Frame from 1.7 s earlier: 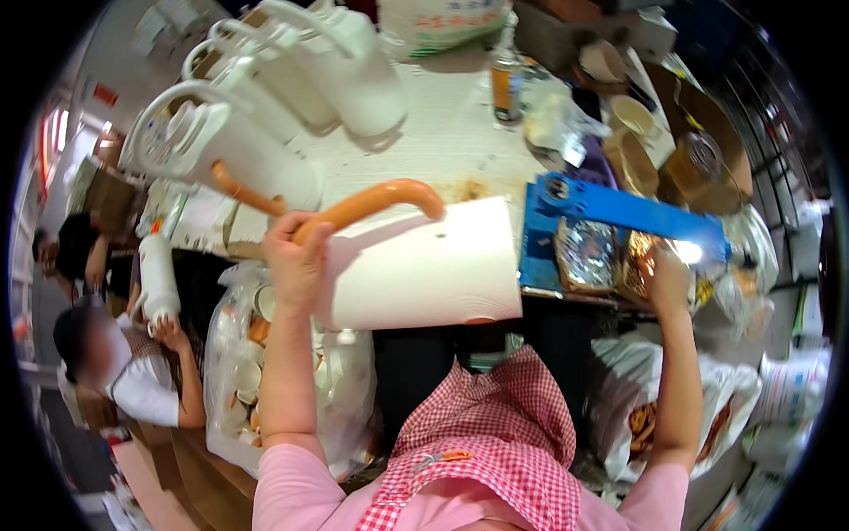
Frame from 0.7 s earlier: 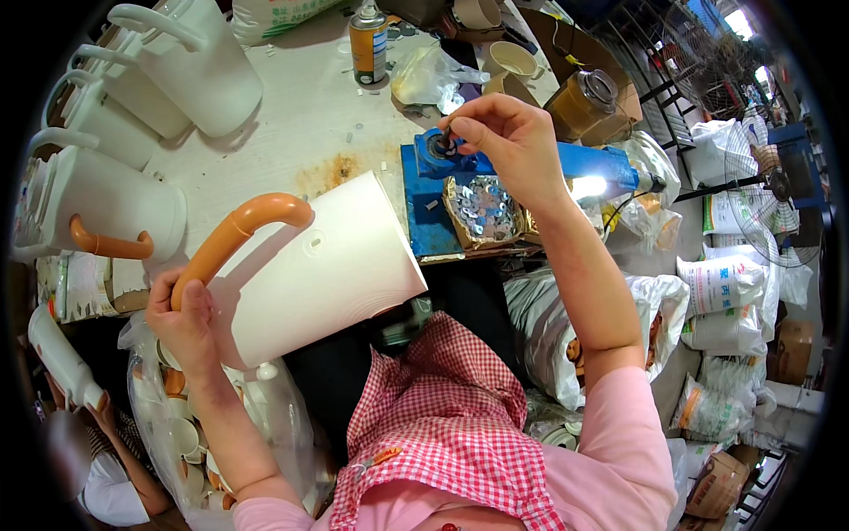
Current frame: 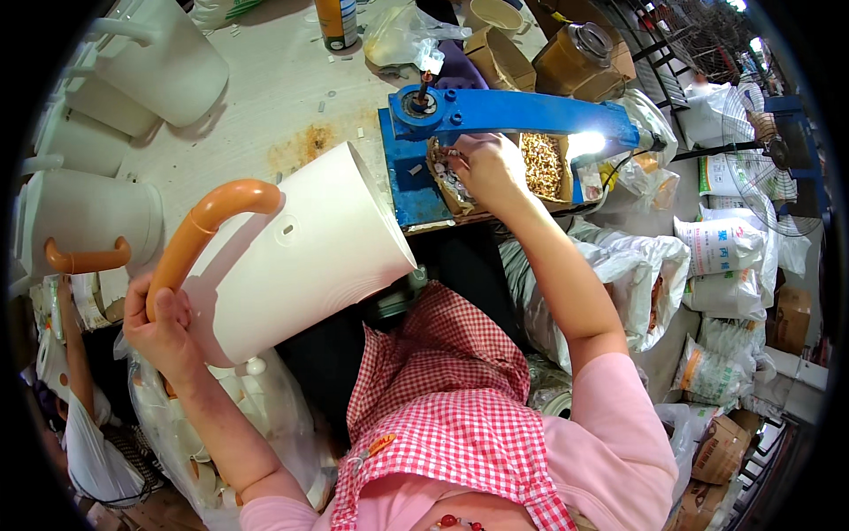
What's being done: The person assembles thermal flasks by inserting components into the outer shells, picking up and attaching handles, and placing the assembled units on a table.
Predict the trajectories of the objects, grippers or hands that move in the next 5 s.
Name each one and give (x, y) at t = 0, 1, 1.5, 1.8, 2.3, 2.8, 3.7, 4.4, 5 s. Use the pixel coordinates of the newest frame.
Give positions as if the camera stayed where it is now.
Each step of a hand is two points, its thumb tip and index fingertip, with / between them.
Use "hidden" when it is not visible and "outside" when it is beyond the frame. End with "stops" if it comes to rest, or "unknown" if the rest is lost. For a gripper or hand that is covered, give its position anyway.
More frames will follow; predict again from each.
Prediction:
white flask shell with orange handle: (302, 256) (299, 256) (322, 142) (381, 115) (385, 123) (383, 136) (390, 146) (406, 144) (292, 305)
left hand: (158, 286)/(165, 276) (161, 290)/(164, 279) (144, 139)/(141, 155) (243, 70)/(217, 80) (315, 50)/(273, 59) (399, 38)/(360, 44) (395, 56)/(364, 51) (409, 64)/(364, 56) (216, 254)/(217, 237)
right hand: (454, 156)/(454, 149) (445, 89)/(443, 77) (421, 135)/(405, 117) (490, 121)/(463, 104) (476, 117)/(450, 107) (463, 104)/(435, 101) (464, 101)/(432, 96) (479, 104)/(449, 99) (600, 396)/(604, 391)

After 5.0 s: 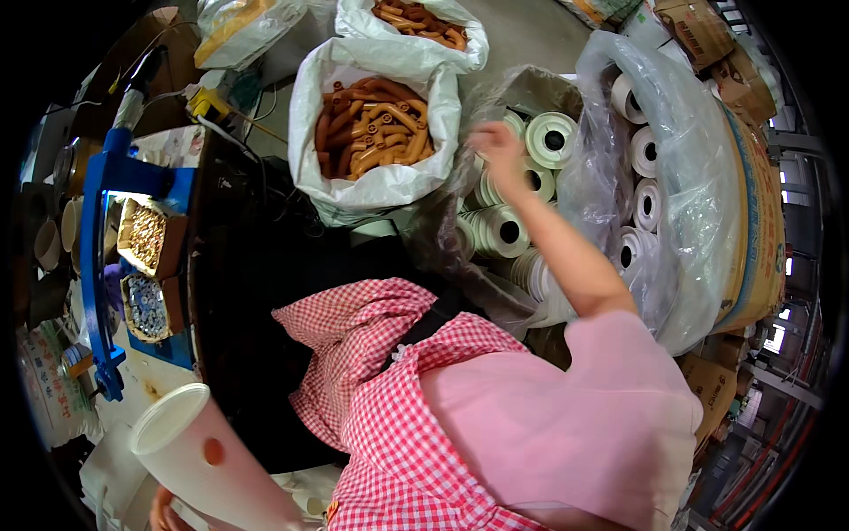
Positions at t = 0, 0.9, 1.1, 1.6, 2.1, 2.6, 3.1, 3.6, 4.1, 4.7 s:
white flask shell with orange handle: (212, 465) (274, 357) (252, 321) (220, 362) (183, 435) (245, 433) (234, 485) (235, 470) outside outside
round white base cap: hidden (709, 132) (619, 155) (593, 157) (436, 234) (188, 280) (194, 320) (195, 308) (145, 372) (229, 515)
round white base cap: hidden (604, 153) (553, 184) (526, 128) hidden hidden hidden hidden hidden hidden
left hand: (165, 504)/(167, 494) (174, 398)/(166, 382) (179, 411)/(174, 394) (233, 451)/(234, 435) outside/(210, 509) (271, 441)/(274, 443) (284, 438)/(282, 441) (287, 421)/(283, 434) (305, 524)/(293, 511) outside
right hand: (478, 137)/(475, 129) (739, 154)/(721, 137) (628, 108)/(620, 101) (567, 175)/(569, 143) (451, 185)/(438, 186) (239, 325)/(162, 280) (247, 371)/(178, 345) (212, 353)/(178, 327) (117, 216)/(118, 236) (172, 477)/(160, 470)

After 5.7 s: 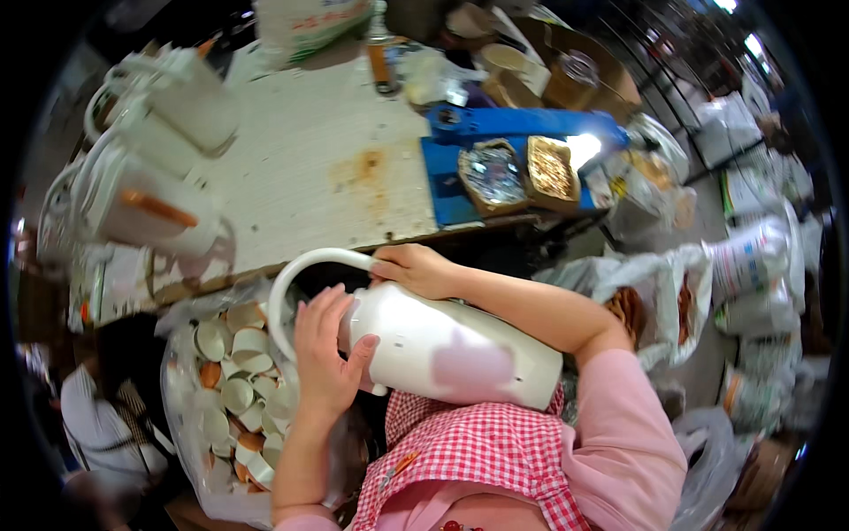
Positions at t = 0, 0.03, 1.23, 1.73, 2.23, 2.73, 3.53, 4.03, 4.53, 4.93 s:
left hand: (369, 337)/(340, 298) (375, 337)/(348, 299) (347, 336)/(327, 300) (329, 330)/(326, 303) (354, 317)/(345, 290) (351, 321)/(357, 303) (331, 354)/(332, 327) (334, 347)/(336, 322) (330, 340)/(333, 318) (350, 331)/(349, 316)
right hand: (375, 274)/(376, 274) (377, 276)/(375, 274) (550, 182)/(549, 175) (451, 105)/(445, 103) (482, 99)/(480, 101) (511, 107)/(506, 95) (501, 180)/(499, 175) (468, 103)/(467, 101) (464, 105)/(462, 104) (572, 276)/(573, 274)

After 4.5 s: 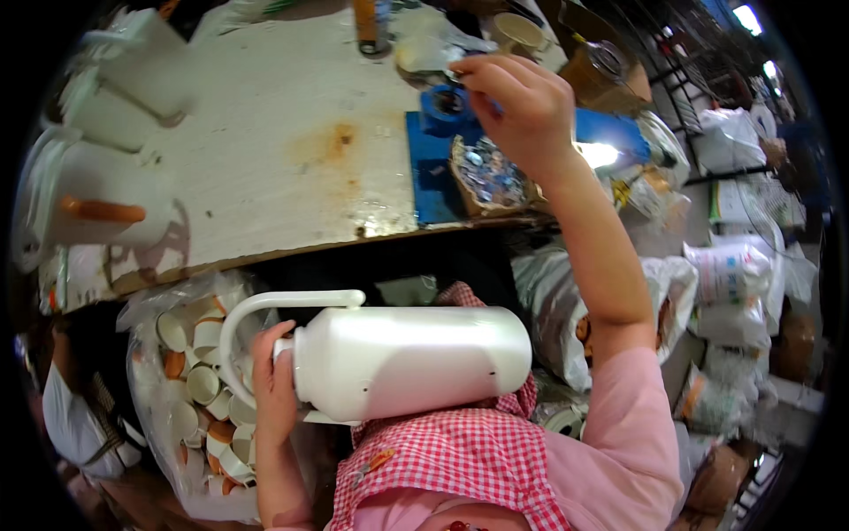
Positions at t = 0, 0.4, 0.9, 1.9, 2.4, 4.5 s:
white flask shell: (411, 361) (402, 382) (428, 321) (419, 341) (275, 275) (483, 111)
left hand: (288, 357)/(291, 330) (310, 347)/(309, 326) (184, 368)/(152, 363) (326, 356)/(308, 322) (155, 370)/(141, 336) (401, 67)/(395, 34)
right hand: (476, 83)/(475, 82) (562, 290)/(563, 286) (515, 340)/(513, 312) (519, 341)/(512, 340) (373, 249)/(374, 214) (558, 123)/(566, 113)

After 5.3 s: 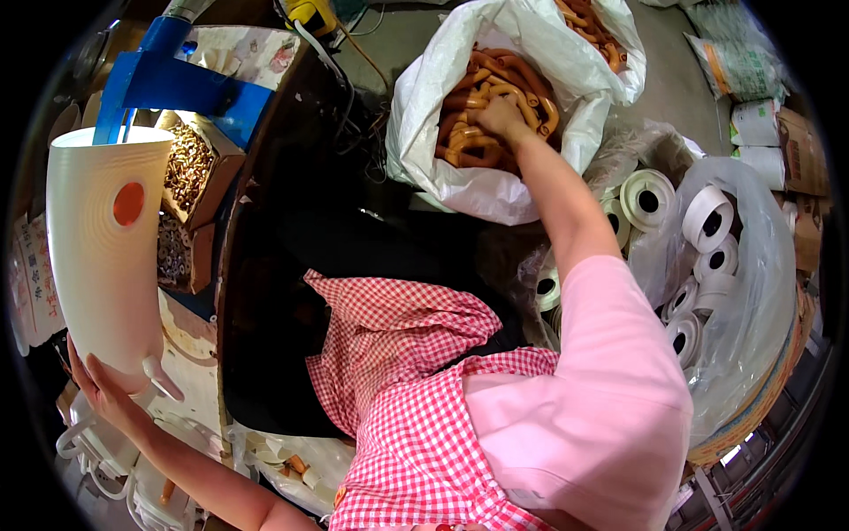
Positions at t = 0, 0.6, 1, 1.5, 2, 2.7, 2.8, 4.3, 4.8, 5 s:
white flask shell: (109, 252) (117, 235) (109, 262) (103, 294) (119, 310) (112, 309) (115, 319) (113, 218) (113, 255) (117, 305)
orange plastic handle: (475, 106) (493, 58) (337, 207) (42, 315) (67, 320) (53, 341) (56, 336) hidden (27, 239) (46, 332)
left hand: (85, 356)/(72, 338) (91, 337)/(75, 322) (116, 309)/(87, 306) (100, 307)/(76, 303) (100, 314)/(78, 305) (101, 314)/(78, 304) (102, 322)/(78, 311) (49, 258)/(48, 271) (36, 253)/(32, 243) (47, 357)/(47, 341)
right hand: (482, 119)/(485, 102) (468, 62)/(489, 45) (285, 182)/(279, 153) (57, 343)/(57, 314) (58, 323)/(67, 310) (73, 342)/(67, 313) (77, 341)/(65, 316) (78, 105)/(112, 55) outside (279, 86)/(280, 87)

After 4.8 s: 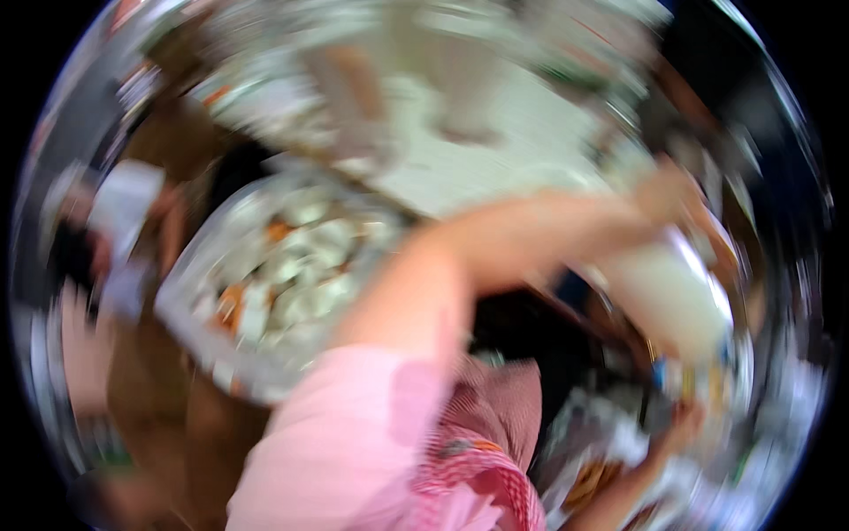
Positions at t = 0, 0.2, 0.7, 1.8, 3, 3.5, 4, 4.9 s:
white flask shell: (657, 292) (610, 235) (467, 270) (475, 301) stops
orange plastic handle: (710, 232) (638, 139) (427, 194) (437, 235) (445, 237) (449, 238) (439, 233) (437, 234)
left hand: (700, 234)/(700, 218) (632, 128)/(625, 122) (380, 193)/(365, 200) (398, 238)/(385, 229) (411, 242)/(390, 228) (412, 242)/(393, 226) (400, 238)/(382, 225) (396, 236)/(383, 219)
right hand: (695, 402)/(692, 397) (668, 394)/(665, 389) (638, 322)/(640, 326) (659, 237)/(668, 234) (640, 205)/(647, 203) (642, 207)/(646, 200) (609, 281)/(608, 277) (615, 282)/(616, 274)

